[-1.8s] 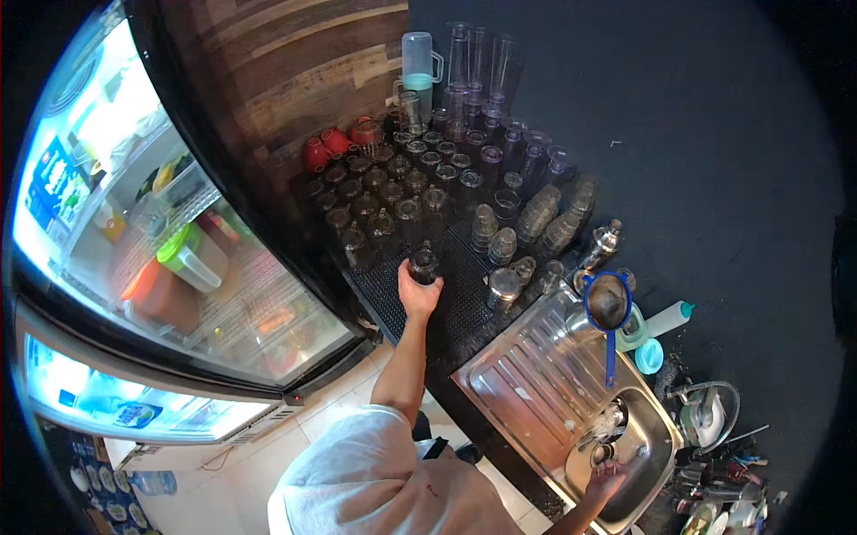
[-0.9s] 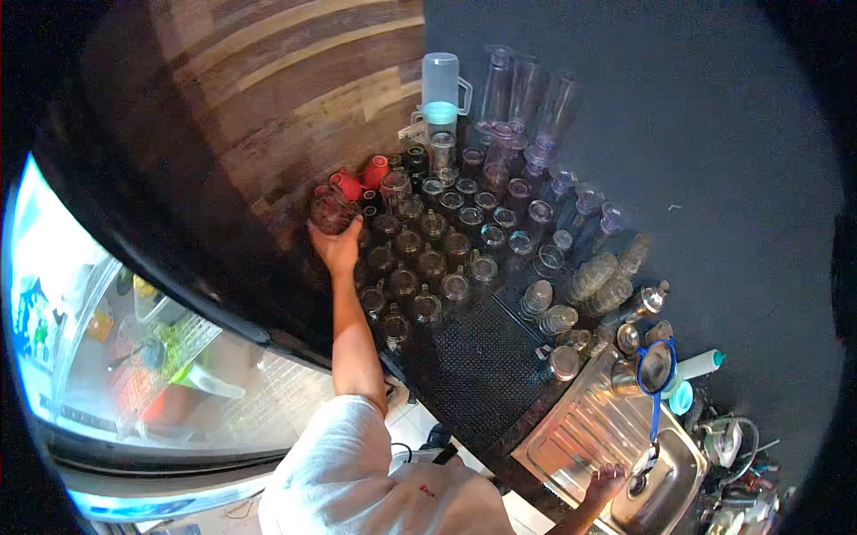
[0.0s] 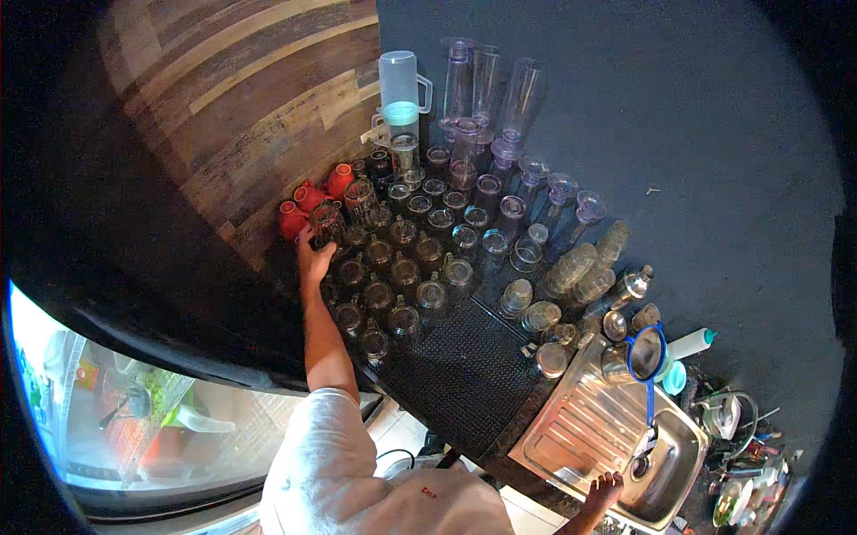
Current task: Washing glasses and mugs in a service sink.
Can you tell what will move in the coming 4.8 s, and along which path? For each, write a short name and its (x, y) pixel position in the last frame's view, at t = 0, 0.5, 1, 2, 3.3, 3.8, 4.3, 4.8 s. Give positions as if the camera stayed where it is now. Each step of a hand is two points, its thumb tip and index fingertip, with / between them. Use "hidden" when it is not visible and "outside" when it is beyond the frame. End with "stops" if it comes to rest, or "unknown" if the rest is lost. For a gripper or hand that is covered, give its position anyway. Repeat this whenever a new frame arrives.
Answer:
tall purple-tinted glass: hidden hidden hidden hidden (711, 477) (711, 477) (715, 482) (655, 470)
left hand: (341, 244)/(309, 224) (334, 266)/(316, 244) (344, 256)/(324, 238) (345, 243)/(320, 216) (600, 459)/(606, 454) (625, 484)/(629, 479) (630, 483)/(633, 479) (668, 492)/(672, 474)
right hand: (618, 475)/(617, 474) (614, 468)/(614, 468) (617, 471)/(616, 470) (617, 482)/(616, 483) (667, 505)/(667, 503) (703, 469)/(705, 471) (725, 483)/(731, 487) (674, 491)/(685, 476)

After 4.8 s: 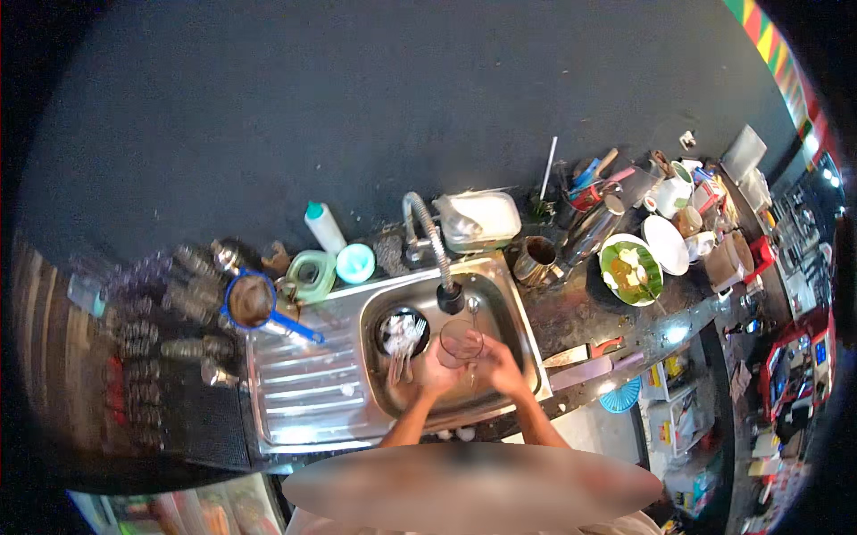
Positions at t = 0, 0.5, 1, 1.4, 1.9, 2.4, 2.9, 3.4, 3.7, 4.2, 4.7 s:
tall purple-tinted glass: (458, 345) (443, 349) (443, 335) (456, 333) (451, 329) (445, 349) (468, 344) (464, 350) (472, 351) (446, 338) (435, 364)
left hand: (469, 365)/(456, 343) (465, 360)/(443, 340) (459, 349)/(450, 325) (430, 363)/(423, 328) (422, 367)/(416, 341) (434, 324)/(455, 326) (430, 317)/(442, 318) (452, 331)/(455, 326) (454, 330)/(461, 326) (443, 368)/(417, 325) (437, 343)/(436, 341)
right hand: (476, 359)/(474, 332) (436, 280)/(429, 269) (455, 352)/(448, 340) (441, 351)/(443, 335) (442, 354)/(445, 336) (462, 331)/(453, 336) (471, 327)/(464, 328) (484, 354)/(478, 354) (492, 365)/(497, 352) (439, 354)/(443, 333) (452, 343)/(446, 333)

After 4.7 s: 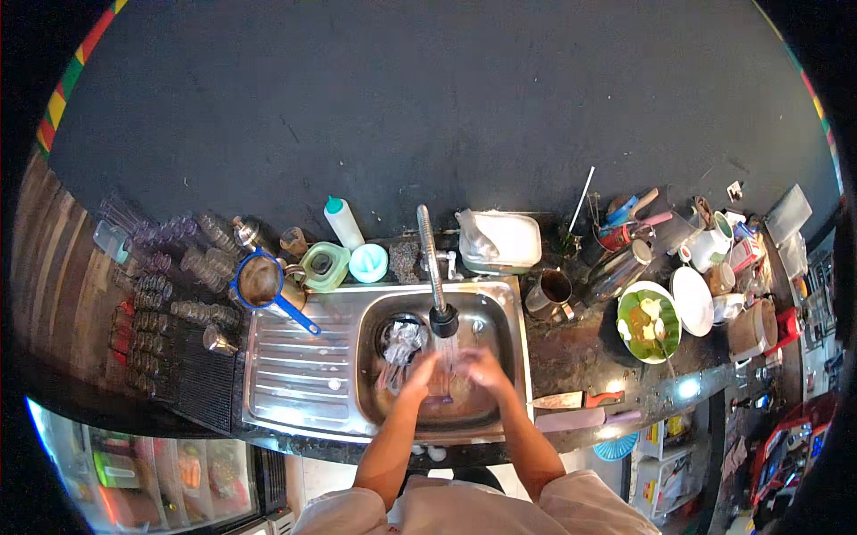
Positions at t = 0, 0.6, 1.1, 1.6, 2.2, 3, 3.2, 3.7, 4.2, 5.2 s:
tall purple-tinted glass: (443, 374) (418, 392) (415, 383) (423, 376) (422, 385) (434, 372) (438, 372) (427, 364) (425, 359) (436, 357)
gray dish scrubbing cloth: (477, 238) (494, 229) (499, 243) (469, 359) (452, 399) (462, 406) (454, 399) (435, 396) (421, 401) (445, 389)
left hand: (448, 356)/(449, 353) (412, 374)/(425, 379) (403, 369)/(421, 372) (426, 397)/(425, 374) (405, 412)/(419, 372) (396, 354)/(412, 347) (412, 349)/(418, 345) (417, 345)/(422, 342) (421, 337)/(431, 339) (442, 340)/(451, 343)
right hand: (463, 360)/(460, 349) (490, 233)/(503, 210) (504, 247)/(504, 239) (492, 353)/(484, 339) (474, 382)/(464, 371) (472, 389)/(471, 374) (470, 392)/(472, 369) (461, 388)/(454, 375) (441, 395)/(436, 381) (461, 386)/(451, 377)

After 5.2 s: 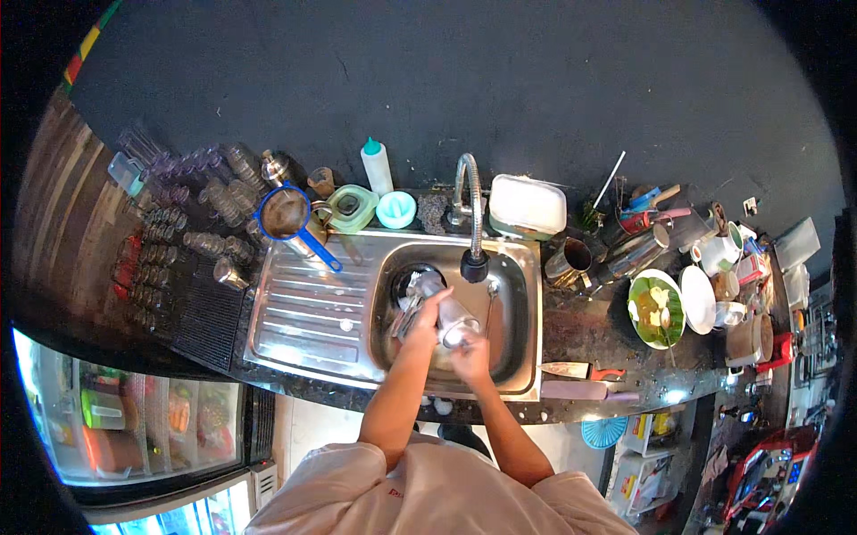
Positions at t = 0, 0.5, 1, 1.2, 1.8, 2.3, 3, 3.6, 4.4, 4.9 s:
tall purple-tinted glass: (446, 309) (442, 301) (435, 299) (438, 303) (445, 309) (445, 317) (450, 332) (454, 353) (460, 335) (461, 321)
gray dish scrubbing cloth: (459, 336) (466, 329) (449, 332) (447, 330) (456, 336) (451, 342) (462, 317) (493, 313) (487, 322) (476, 330)
left hand: (454, 292)/(462, 297) (441, 285)/(451, 287) (441, 293)/(448, 292) (442, 294)/(448, 296) (445, 287)/(450, 293) (443, 291)/(458, 298) (447, 357)/(449, 332) (472, 353)/(477, 336) (428, 346)/(475, 335) (456, 354)/(462, 339)
right hand: (469, 341)/(459, 330) (465, 340)/(459, 324) (453, 330)/(451, 311) (449, 325)/(443, 306) (455, 339)/(453, 323) (460, 331)/(465, 318) (459, 318)/(459, 308) (487, 313)/(492, 299) (491, 308)/(484, 293) (478, 321)/(472, 309)

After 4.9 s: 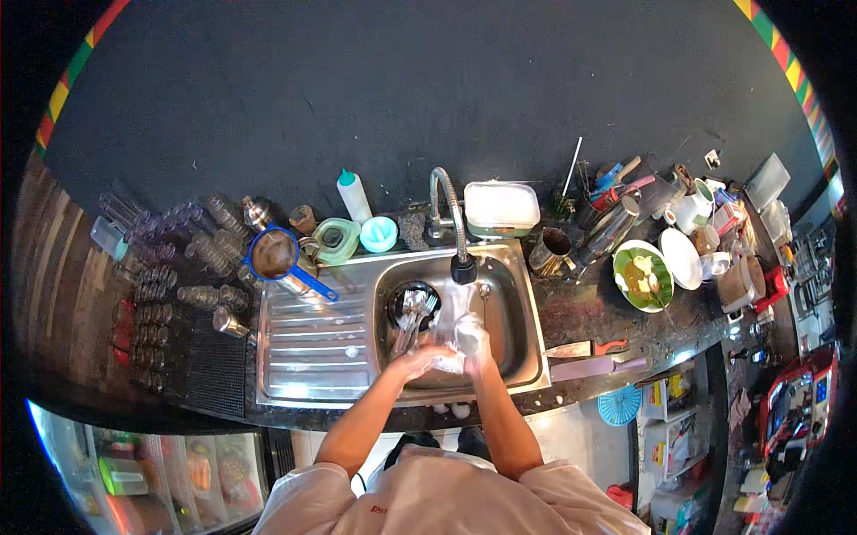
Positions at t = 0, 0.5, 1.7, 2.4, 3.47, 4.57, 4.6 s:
tall purple-tinted glass: (453, 328) (441, 337) (446, 341) (438, 343) (459, 322) (431, 342) (429, 340)
gray dish scrubbing cloth: (469, 333) (454, 345) (480, 313) (472, 338) (528, 335) (488, 194) (483, 190)
left hand: (455, 359)/(458, 345) (420, 295)/(425, 292) (442, 372)/(432, 360) (439, 383)/(430, 375) (453, 316)/(466, 313) (444, 339)/(448, 339) (446, 339)/(449, 340)
right hand: (468, 324)/(460, 314) (463, 333)/(446, 330) (458, 313)/(473, 306) (433, 343)/(436, 324) (491, 333)/(469, 335) (480, 233)/(469, 203) (470, 223)/(463, 205)

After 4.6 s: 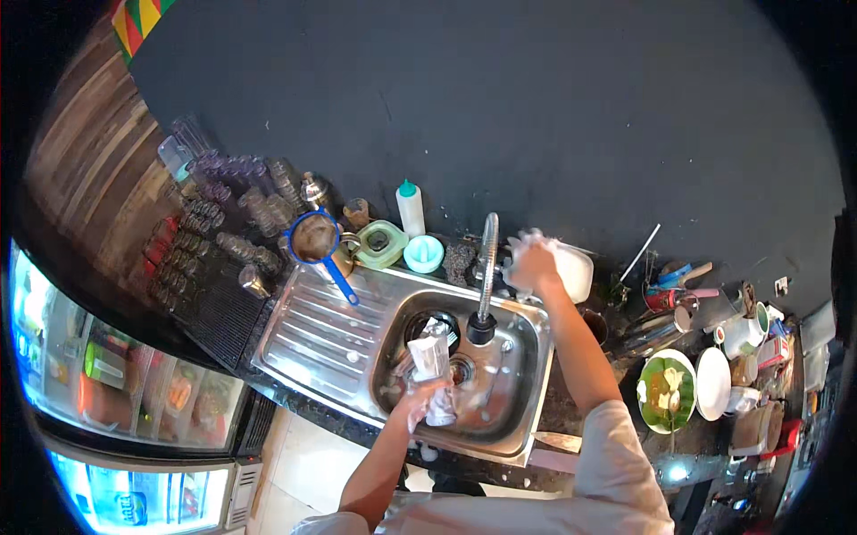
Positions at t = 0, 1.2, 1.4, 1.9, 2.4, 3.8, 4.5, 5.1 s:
tall purple-tinted glass: (433, 376) (498, 360) (446, 350) (470, 368) (481, 361) (448, 321) (445, 328) (475, 359)
gray dish scrubbing cloth: (518, 269) (539, 284) stops
left hand: (448, 382)/(452, 382) (497, 360)/(497, 356) (466, 331)/(474, 335) (467, 336)/(477, 341) (479, 329)/(497, 335) (459, 306)/(457, 313) (457, 315)/(451, 318) (442, 380)/(441, 362)
right hand: (519, 277)/(519, 255) (494, 376)/(485, 373) (479, 374)/(479, 366) (484, 364)/(485, 363) (491, 369)/(506, 361) (499, 338)/(499, 339) (488, 326)/(469, 325) (460, 369)/(484, 349)

